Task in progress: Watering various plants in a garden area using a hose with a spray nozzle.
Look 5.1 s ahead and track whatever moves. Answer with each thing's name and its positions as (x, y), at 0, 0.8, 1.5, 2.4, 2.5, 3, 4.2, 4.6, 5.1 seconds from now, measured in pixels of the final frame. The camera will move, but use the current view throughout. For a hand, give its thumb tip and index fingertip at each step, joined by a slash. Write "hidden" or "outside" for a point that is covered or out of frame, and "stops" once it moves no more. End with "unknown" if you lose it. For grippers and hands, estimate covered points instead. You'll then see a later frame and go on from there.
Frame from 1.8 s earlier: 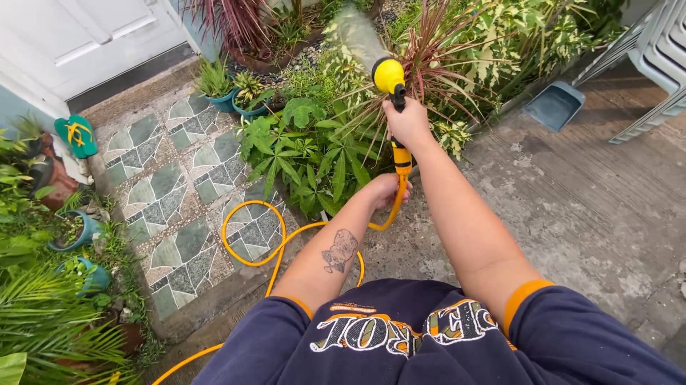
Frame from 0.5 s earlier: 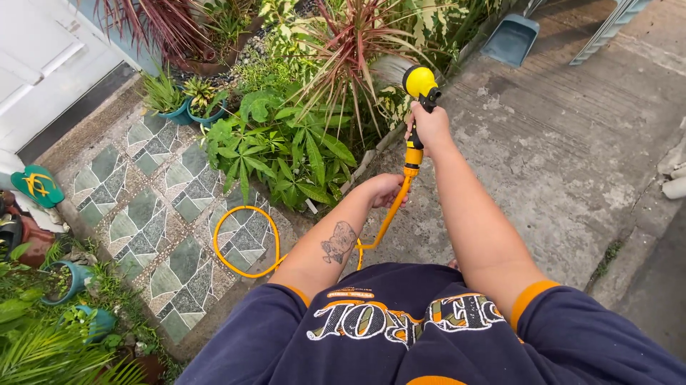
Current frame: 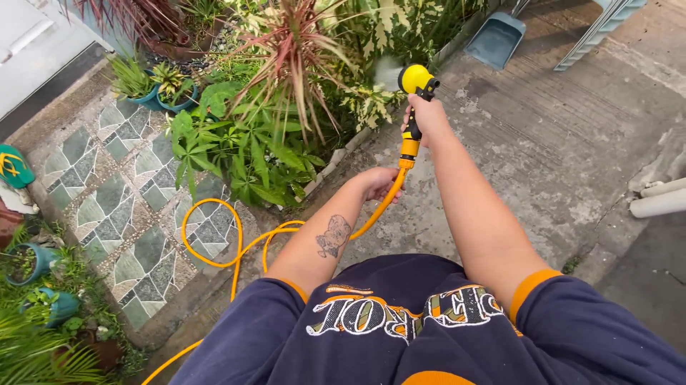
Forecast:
yellow and black spray nozzle: (418, 105) (429, 94) (414, 17) outside outside outside outside outside (470, 2)
orange garden hose: (384, 204) (398, 179) (386, 139) (441, 112) (448, 112) (462, 113) (464, 112) (471, 116) (465, 115)
left hand: (399, 171)/(402, 186) (416, 160)/(417, 171) (397, 109)/(400, 120) (451, 78)/(454, 93) (457, 79)/(462, 92) (471, 73)/(476, 89) (468, 78)/(475, 86) (474, 80)/(481, 89) (467, 80)/(474, 87)
right hand: (412, 93)/(412, 106) (425, 81)/(425, 89) (408, 10)/(408, 25) outside outside outside outside outside/(467, 5) outside/(460, 3)

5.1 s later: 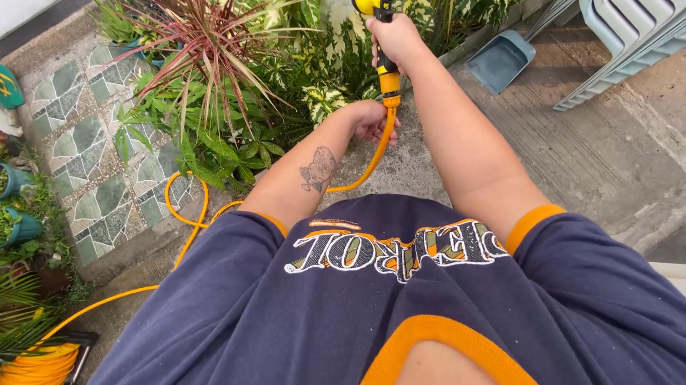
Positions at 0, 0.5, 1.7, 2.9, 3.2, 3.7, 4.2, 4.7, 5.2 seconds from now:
yellow and black spray nozzle: (384, 37) (386, 38) (429, 85) (459, 18) outside outside outside outside outside
orange garden hose: (381, 150) (381, 147) (365, 177) (374, 128) (367, 129) (405, 105) (495, 39) (491, 47) outside
left hand: (390, 115)/(396, 124) (390, 119)/(395, 127) (388, 140)/(390, 152) (402, 93)/(401, 112) (404, 79)/(403, 99) (430, 68)/(430, 85) (493, 27)/(493, 47) (512, 16)/(512, 32) outside
right hand: (367, 22)/(373, 37) (372, 31)/(375, 38) (427, 64)/(425, 75) (447, 10)/(446, 20) outside outside outside outside outside

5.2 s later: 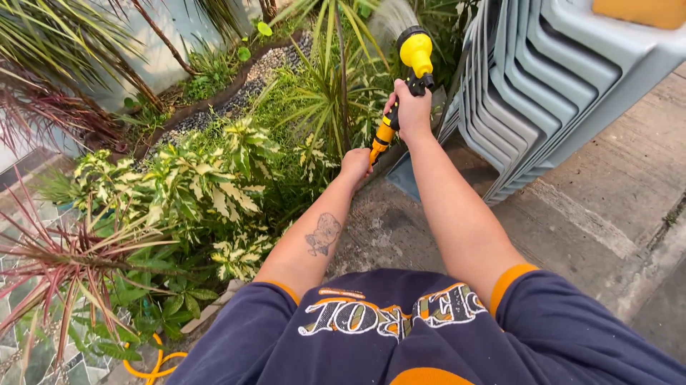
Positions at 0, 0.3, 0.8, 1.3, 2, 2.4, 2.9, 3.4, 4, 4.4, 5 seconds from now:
yellow and black spray nozzle: (409, 86) (395, 93) (394, 93) (402, 74) (413, 39) (414, 36) (415, 48) (424, 106) (457, 108) (412, 162) (389, 175)
orange garden hose: (371, 165) (356, 191) (356, 174) (360, 159) (394, 120) (395, 116) (393, 118) (404, 163) (409, 171) (383, 238) (376, 259)
left hand: (368, 148)/(373, 160) (367, 155)/(371, 167) (362, 151)/(365, 164) (369, 133)/(371, 146) (395, 102)/(400, 112) (392, 98)/(397, 109) (390, 106)/(394, 116) (414, 146)/(417, 157) (416, 153)/(417, 168) (398, 209)/(402, 221) (386, 229)/(390, 241)
right hand: (398, 81)/(396, 89) (384, 86)/(386, 93) (385, 85)/(386, 92) (394, 65)/(395, 72) (404, 34)/(406, 38) (405, 32)/(408, 37) (405, 45)/(408, 48) (419, 101)/(421, 103) (450, 102)/(451, 107) (406, 154)/(408, 158) (381, 169)/(384, 174)

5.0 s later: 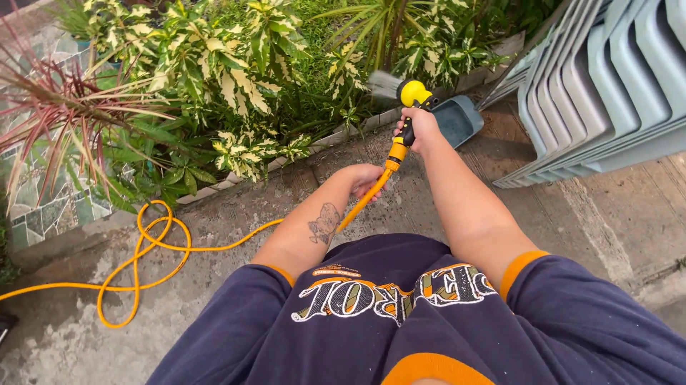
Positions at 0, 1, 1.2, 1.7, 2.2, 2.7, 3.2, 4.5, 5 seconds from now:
yellow and black spray nozzle: (409, 119) (391, 122) (367, 145) (404, 126) (468, 91) (502, 26) outside outside outside
orange garden hose: (364, 200) (377, 214) (371, 227) (376, 215) (417, 186) (415, 168) (444, 121) (475, 103) (522, 48)
left hand: (385, 174)/(384, 188) (386, 191)/(391, 202) (377, 205)/(384, 218) (388, 186)/(392, 201) (431, 161)/(433, 177) (446, 114)/(449, 134) (470, 61)/(477, 83) (518, 42)/(521, 61) (535, 15)/(534, 37)
right hand: (403, 108)/(405, 115) (378, 121)/(381, 127) (356, 143)/(360, 146) (390, 120)/(393, 126) (453, 91)/(454, 98) (484, 24)/(484, 41) outside outside outside

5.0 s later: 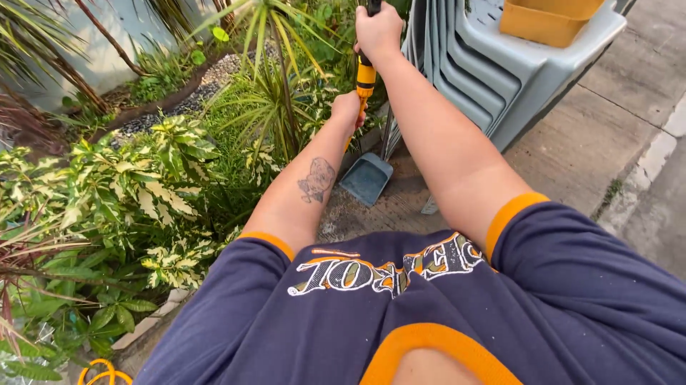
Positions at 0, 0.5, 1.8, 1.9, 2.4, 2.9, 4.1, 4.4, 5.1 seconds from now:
yellow and black spray nozzle: (369, 43) outside (368, 57) (369, 70) (370, 81) (355, 80) (364, 115) (365, 117) (299, 190)
orange garden hose: (360, 113) (367, 58) (364, 137) (363, 147) (350, 171) (352, 158) (342, 194) (340, 200) (315, 267)
left hand: (358, 92)/(364, 105) (350, 36)/(361, 53) (353, 113)/(366, 128) (354, 123)/(365, 140) (351, 134)/(361, 151) (345, 137)/(356, 153) (344, 165)/(352, 180) (344, 167)/(353, 181) (314, 231)/(319, 243)
right hand: (360, 4)/(364, 17) outside (358, 51)/(359, 62) (360, 66)/(361, 74) (359, 79)/(364, 89) (343, 81)/(348, 88) (353, 113)/(356, 120) (355, 114)/(358, 122) (289, 188)/(293, 190)

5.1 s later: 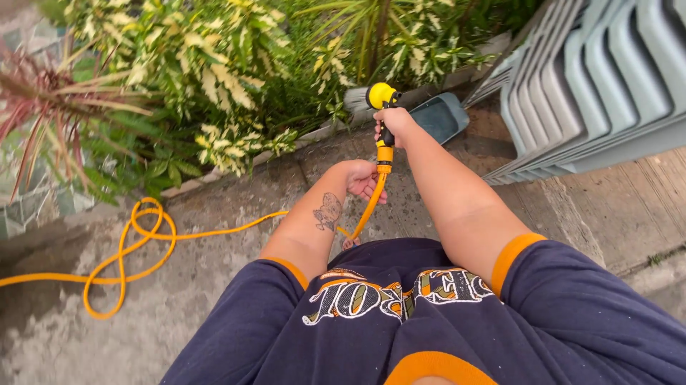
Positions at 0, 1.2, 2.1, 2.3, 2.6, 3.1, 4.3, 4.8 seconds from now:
yellow and black spray nozzle: (385, 120) (203, 189) (208, 161) (224, 117) (259, 118) (343, 108) (360, 112) (419, 95)
orange garden hose: (371, 206) (296, 240) (301, 208) (290, 199) (328, 192) (339, 205) (353, 204) (364, 186)
left hand: (382, 170)/(383, 184) (269, 210)/(281, 217) (276, 182)/(289, 186) (273, 161)/(283, 164) (314, 157)/(324, 169) (346, 162)/(350, 175) (363, 167)/(365, 179) (383, 152)/(387, 162)
right hand: (374, 114)/(378, 118) (198, 202)/(203, 202) (205, 176)/(210, 173) (214, 132)/(223, 132) (251, 129)/(260, 130) (333, 106)/(335, 111) (348, 110)/(351, 115) (406, 95)/(408, 98)

